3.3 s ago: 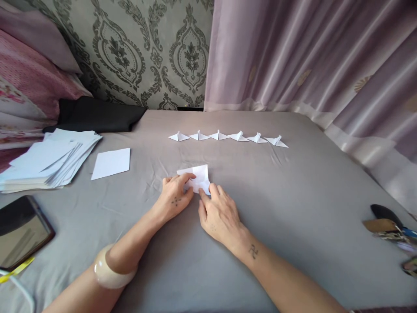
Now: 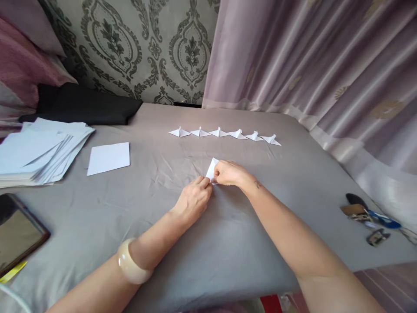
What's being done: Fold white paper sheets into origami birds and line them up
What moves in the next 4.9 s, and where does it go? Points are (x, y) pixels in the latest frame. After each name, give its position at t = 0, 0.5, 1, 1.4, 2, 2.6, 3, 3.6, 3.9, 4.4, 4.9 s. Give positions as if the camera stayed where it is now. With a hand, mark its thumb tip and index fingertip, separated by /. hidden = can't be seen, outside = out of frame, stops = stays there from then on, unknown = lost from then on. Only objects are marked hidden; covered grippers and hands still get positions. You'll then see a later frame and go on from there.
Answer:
left hand: (204, 191)/(210, 193) (199, 185)/(204, 186) (202, 188)/(207, 185) (207, 182)/(207, 186) (204, 183)/(202, 184) (202, 185)/(205, 186) (203, 182)/(203, 186) (199, 183)/(201, 182) (200, 185)/(206, 183) (205, 183)/(202, 186) (194, 184)/(202, 183)

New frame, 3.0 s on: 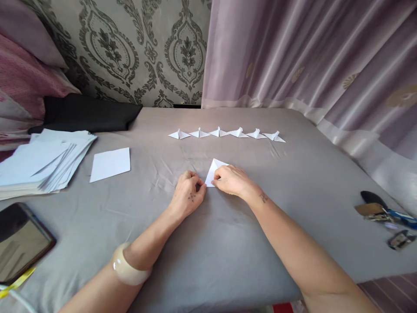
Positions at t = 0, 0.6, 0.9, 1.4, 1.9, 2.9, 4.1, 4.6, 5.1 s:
left hand: (203, 185)/(204, 189) (199, 186)/(201, 184) (200, 188)/(207, 186) (205, 185)/(203, 188) (194, 188)/(203, 186) (203, 185)/(201, 188) (203, 193)/(219, 187) (203, 196)/(220, 188) (202, 198)/(217, 188)
right hand: (215, 182)/(218, 187) (215, 183)/(217, 186) (214, 183)/(217, 185) (213, 183)/(218, 186) (214, 184)/(218, 186) (216, 183)/(220, 189) (235, 188)/(228, 183) (231, 193)/(221, 182) (229, 197)/(218, 186)

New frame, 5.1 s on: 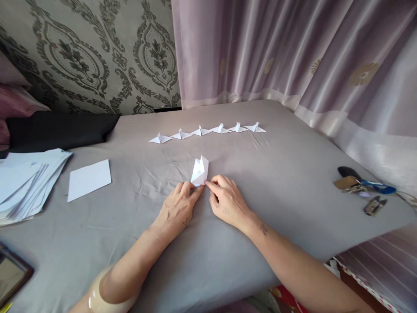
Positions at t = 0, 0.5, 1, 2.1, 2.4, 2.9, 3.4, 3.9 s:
left hand: (188, 198)/(203, 186) (187, 195)/(196, 195) (186, 186)/(189, 184) (183, 179)/(183, 185) (180, 178)/(181, 183) (182, 178)/(184, 183) (183, 182)/(194, 183) (197, 192)/(205, 190)
right hand: (214, 193)/(203, 184) (213, 194)/(203, 185) (215, 195)/(203, 188) (204, 199)/(196, 186) (201, 200)/(191, 188) (202, 201)/(192, 190) (218, 189)/(209, 187) (215, 185)/(209, 176)

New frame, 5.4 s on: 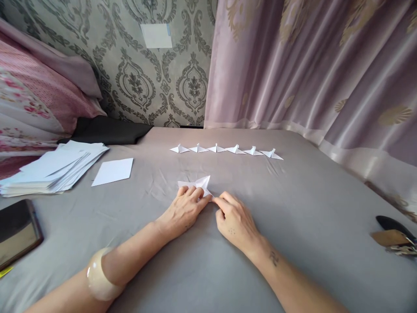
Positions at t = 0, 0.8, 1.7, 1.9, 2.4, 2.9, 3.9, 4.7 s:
partly folded white origami paper: (197, 187) (197, 190) (198, 190) (199, 190) (199, 189) (199, 188) (197, 190) (211, 192)
left hand: (200, 202)/(211, 198) (204, 198)/(200, 205) (204, 194)/(199, 201) (204, 195)/(198, 202) (204, 195)/(198, 202) (203, 195)/(198, 202) (189, 197)/(195, 190) (181, 201)/(195, 195)
right hand: (225, 209)/(212, 204) (216, 202)/(214, 204) (218, 198)/(217, 203) (225, 198)/(221, 200) (225, 208)/(211, 202) (216, 209)/(206, 200) (215, 210)/(206, 203) (212, 208)/(208, 208)

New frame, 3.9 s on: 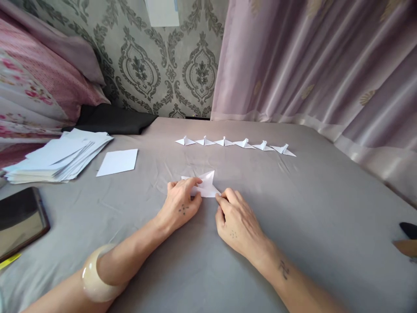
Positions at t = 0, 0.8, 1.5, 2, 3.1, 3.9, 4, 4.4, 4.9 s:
partly folded white origami paper: (204, 185) (219, 188) (216, 187) (215, 187) (212, 187) (215, 187) (215, 187) (216, 186) (222, 189)
left hand: (196, 192)/(201, 185) (187, 196)/(202, 190) (199, 198)/(201, 203) (199, 198)/(200, 203) (194, 196)/(199, 194) (203, 197)/(199, 202) (203, 197)/(199, 200) (204, 201)/(212, 205) (208, 206)/(214, 204)
right hand: (223, 207)/(213, 199) (220, 205)/(215, 204) (218, 198)/(218, 207) (218, 195)/(222, 202) (218, 196)/(223, 201) (217, 197)/(221, 201) (217, 198)/(221, 201) (218, 198)/(220, 201) (245, 192)/(238, 194)

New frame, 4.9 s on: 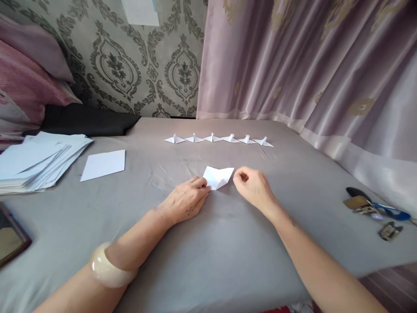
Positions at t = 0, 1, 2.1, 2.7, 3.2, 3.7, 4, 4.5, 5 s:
partly folded white origami paper: (217, 177) (216, 177) (211, 176) (209, 177) (208, 177) (204, 178) (204, 178) (208, 179) (213, 179)
left hand: (207, 193)/(211, 192) (207, 196)/(215, 189) (201, 193)/(200, 195) (204, 184)/(201, 181) (202, 186)/(199, 183) (194, 174)/(193, 177) (193, 175)/(193, 177) (195, 183)/(201, 185) (194, 188)/(207, 184)
right hand: (238, 177)/(232, 180) (225, 199)/(216, 192) (215, 203)/(212, 188) (217, 201)/(210, 195) (214, 202)/(206, 192) (210, 203)/(200, 194) (204, 204)/(197, 195) (220, 197)/(215, 197) (226, 180)/(223, 170)

